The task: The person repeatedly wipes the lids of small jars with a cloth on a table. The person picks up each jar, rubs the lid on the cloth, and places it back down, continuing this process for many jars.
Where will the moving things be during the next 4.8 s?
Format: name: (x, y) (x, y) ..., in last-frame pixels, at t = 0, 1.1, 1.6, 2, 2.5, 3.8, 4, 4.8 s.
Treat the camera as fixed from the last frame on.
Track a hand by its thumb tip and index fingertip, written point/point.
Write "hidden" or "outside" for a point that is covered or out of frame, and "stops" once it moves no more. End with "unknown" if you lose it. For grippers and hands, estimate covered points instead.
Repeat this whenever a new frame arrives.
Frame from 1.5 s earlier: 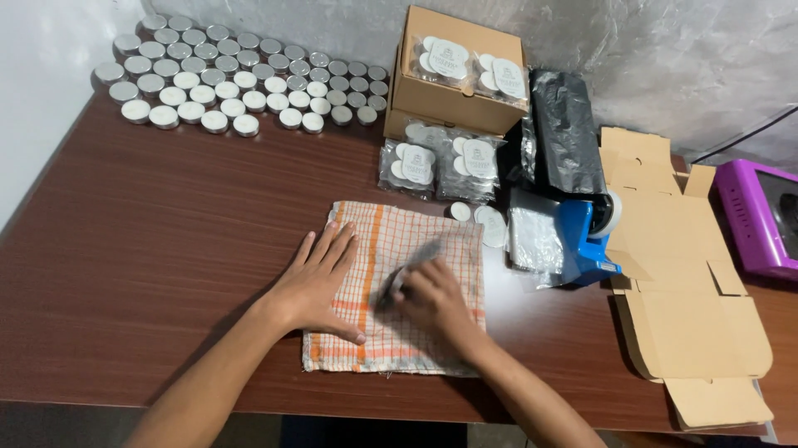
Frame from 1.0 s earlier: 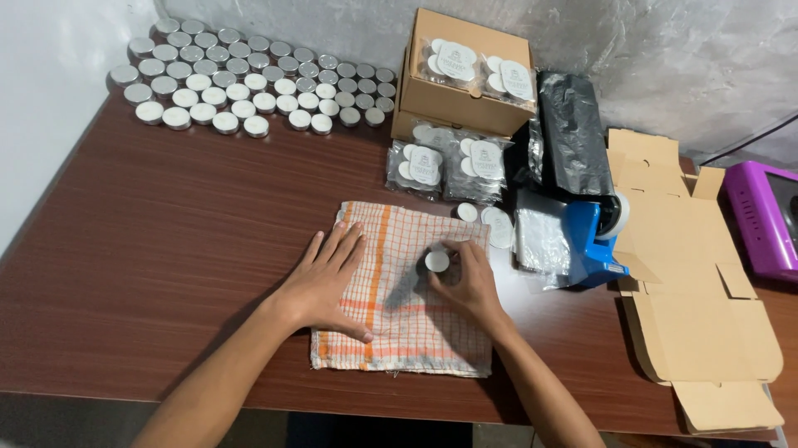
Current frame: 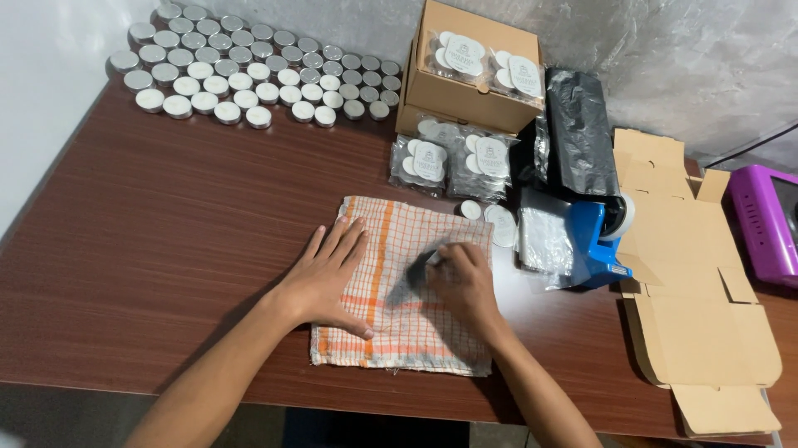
white tealight candle in metal cup: (435, 259) (423, 266) (446, 244) (438, 246) (429, 256) (429, 256) (402, 285) (449, 204)
right hand: (430, 266)/(438, 252) (419, 272)/(423, 258) (441, 251)/(450, 241) (431, 255)/(445, 246) (428, 270)/(438, 242) (420, 268)/(436, 251) (387, 302)/(407, 277) (446, 223)/(463, 200)

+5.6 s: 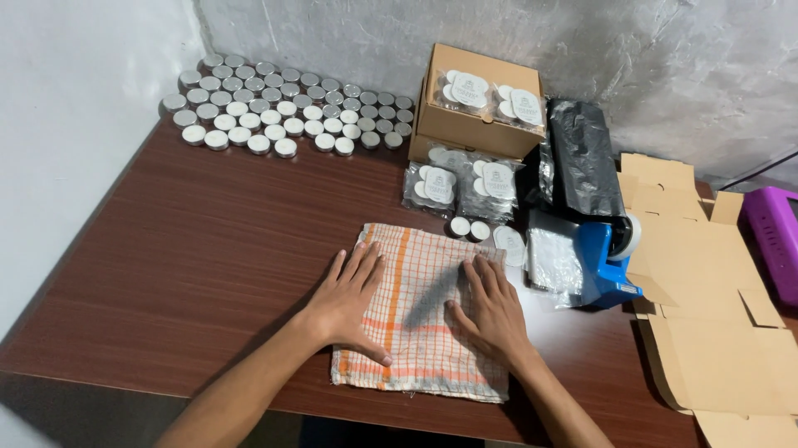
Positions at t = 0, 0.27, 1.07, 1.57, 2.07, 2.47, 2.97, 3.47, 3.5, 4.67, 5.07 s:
white tealight candle in metal cup: (286, 147) (286, 147) (293, 149) (376, 218) (397, 234) (396, 227) (437, 275) (423, 295) (415, 305) (441, 271) (444, 266)
left hand: (396, 372)/(384, 263) (398, 364)/(383, 260) (303, 167)/(286, 155) (380, 235)/(367, 210) (396, 290)/(380, 233) (398, 293)/(377, 231) (399, 358)/(389, 256) stops
right hand: (448, 303)/(466, 262) (457, 301)/(469, 270) (464, 291)/(480, 291) (465, 292)/(482, 292) (457, 284)/(468, 274) (391, 239)/(400, 218) (434, 289)/(444, 269) (414, 312)/(430, 292) (412, 317)/(428, 298) (432, 283)/(450, 270) (436, 278)/(455, 270)

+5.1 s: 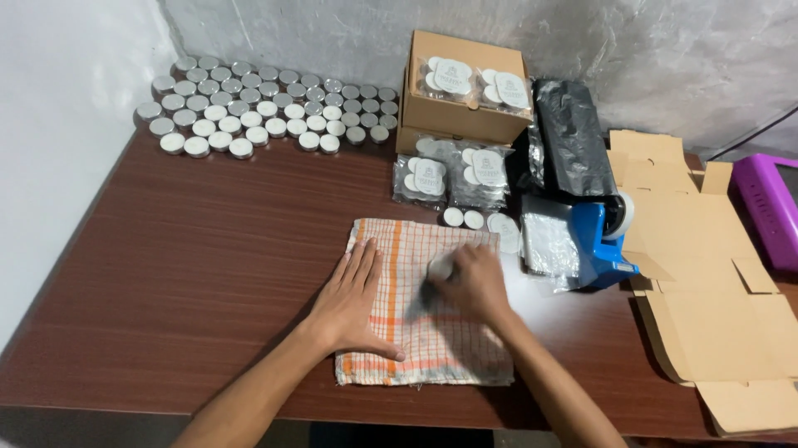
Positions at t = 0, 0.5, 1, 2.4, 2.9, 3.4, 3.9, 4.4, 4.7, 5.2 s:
white tealight candle in metal cup: (440, 268) (402, 324) (423, 290) (444, 266) (455, 265) (458, 258) (448, 263) (418, 300) stops
right hand: (433, 279)/(451, 270) (389, 340)/(405, 320) (421, 300)/(429, 287) (439, 275)/(447, 261) (450, 286)/(453, 247) (457, 271)/(462, 250) (448, 277)/(456, 252) (413, 313)/(426, 297) (398, 323)/(410, 306) (404, 315)/(415, 300)

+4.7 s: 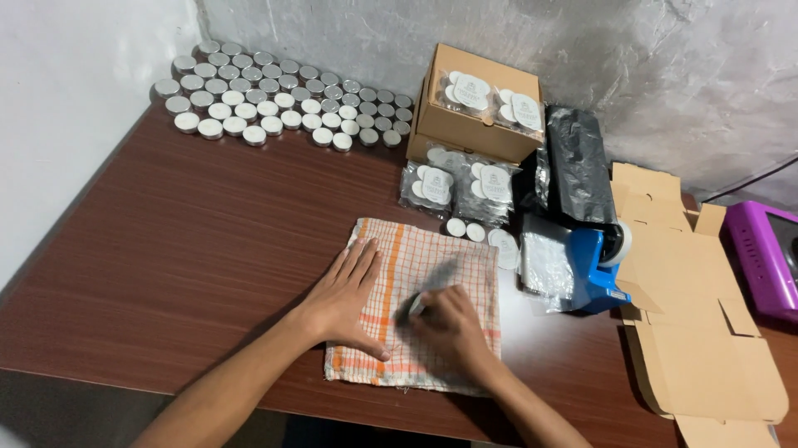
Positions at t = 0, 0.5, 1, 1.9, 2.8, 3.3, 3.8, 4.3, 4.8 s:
white tealight candle in metal cup: (418, 306) (419, 303) (456, 262) (440, 275) (455, 258) (451, 267) (423, 300) (414, 312) (445, 278)
right hand: (398, 323)/(412, 308) (406, 315)/(418, 301) (451, 266)/(460, 261) (434, 283)/(441, 276) (447, 270)/(453, 263) (448, 275)/(458, 266) (414, 311)/(424, 307) (408, 325)/(416, 329) (440, 289)/(451, 283)

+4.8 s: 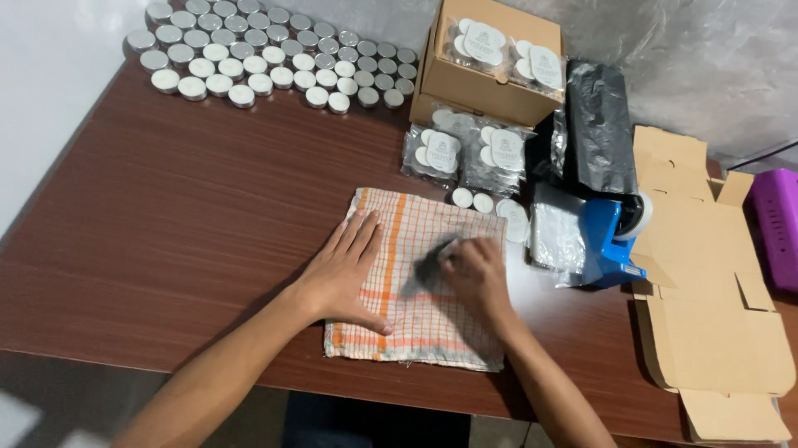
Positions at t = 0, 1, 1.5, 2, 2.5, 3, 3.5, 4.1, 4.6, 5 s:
white tealight candle in metal cup: (446, 251) (439, 258) (412, 292) (433, 265) (472, 241) (415, 281) (459, 234) (425, 278) (431, 269) (430, 267)
right hand: (441, 262)/(452, 257) (432, 270)/(442, 262) (401, 306)/(411, 302) (418, 284)/(425, 278) (466, 247)/(484, 232) (411, 296)/(418, 271) (451, 246)/(467, 229) (416, 292)/(431, 276) (425, 281)/(439, 261) (422, 283)/(439, 268)

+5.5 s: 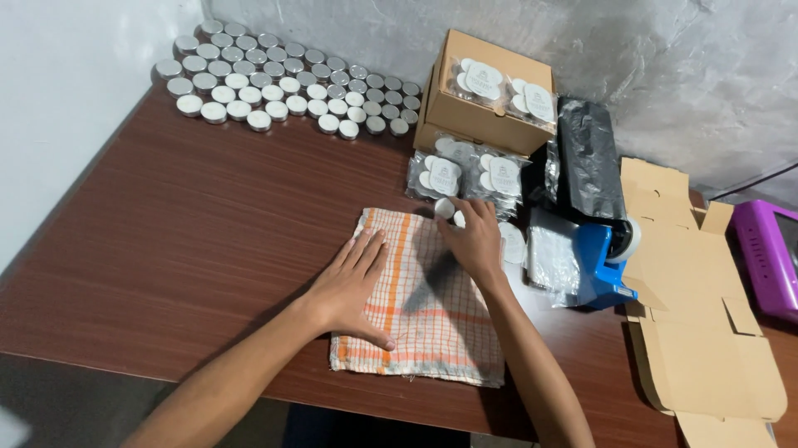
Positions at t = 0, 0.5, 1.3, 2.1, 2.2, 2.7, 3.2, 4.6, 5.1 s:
white tealight candle in metal cup: (328, 123) (328, 123) (328, 123) (323, 145) (325, 164) (419, 262) (424, 259) (451, 277) (461, 260)
left hand: (395, 358)/(387, 251) (393, 362)/(386, 253) (393, 349)/(396, 250) (330, 165)/(320, 153) (329, 178)/(320, 171) (414, 278)/(417, 244) (415, 337)/(414, 251) (406, 357)/(401, 249) (407, 360)/(397, 250)
right hand: (440, 220)/(452, 200) (434, 282)/(442, 255) (450, 311)/(452, 270) (447, 302)/(451, 279) (446, 300)/(452, 278) (448, 297)/(452, 275) (423, 273)/(431, 247) (444, 287)/(456, 272) (454, 265)/(468, 258)

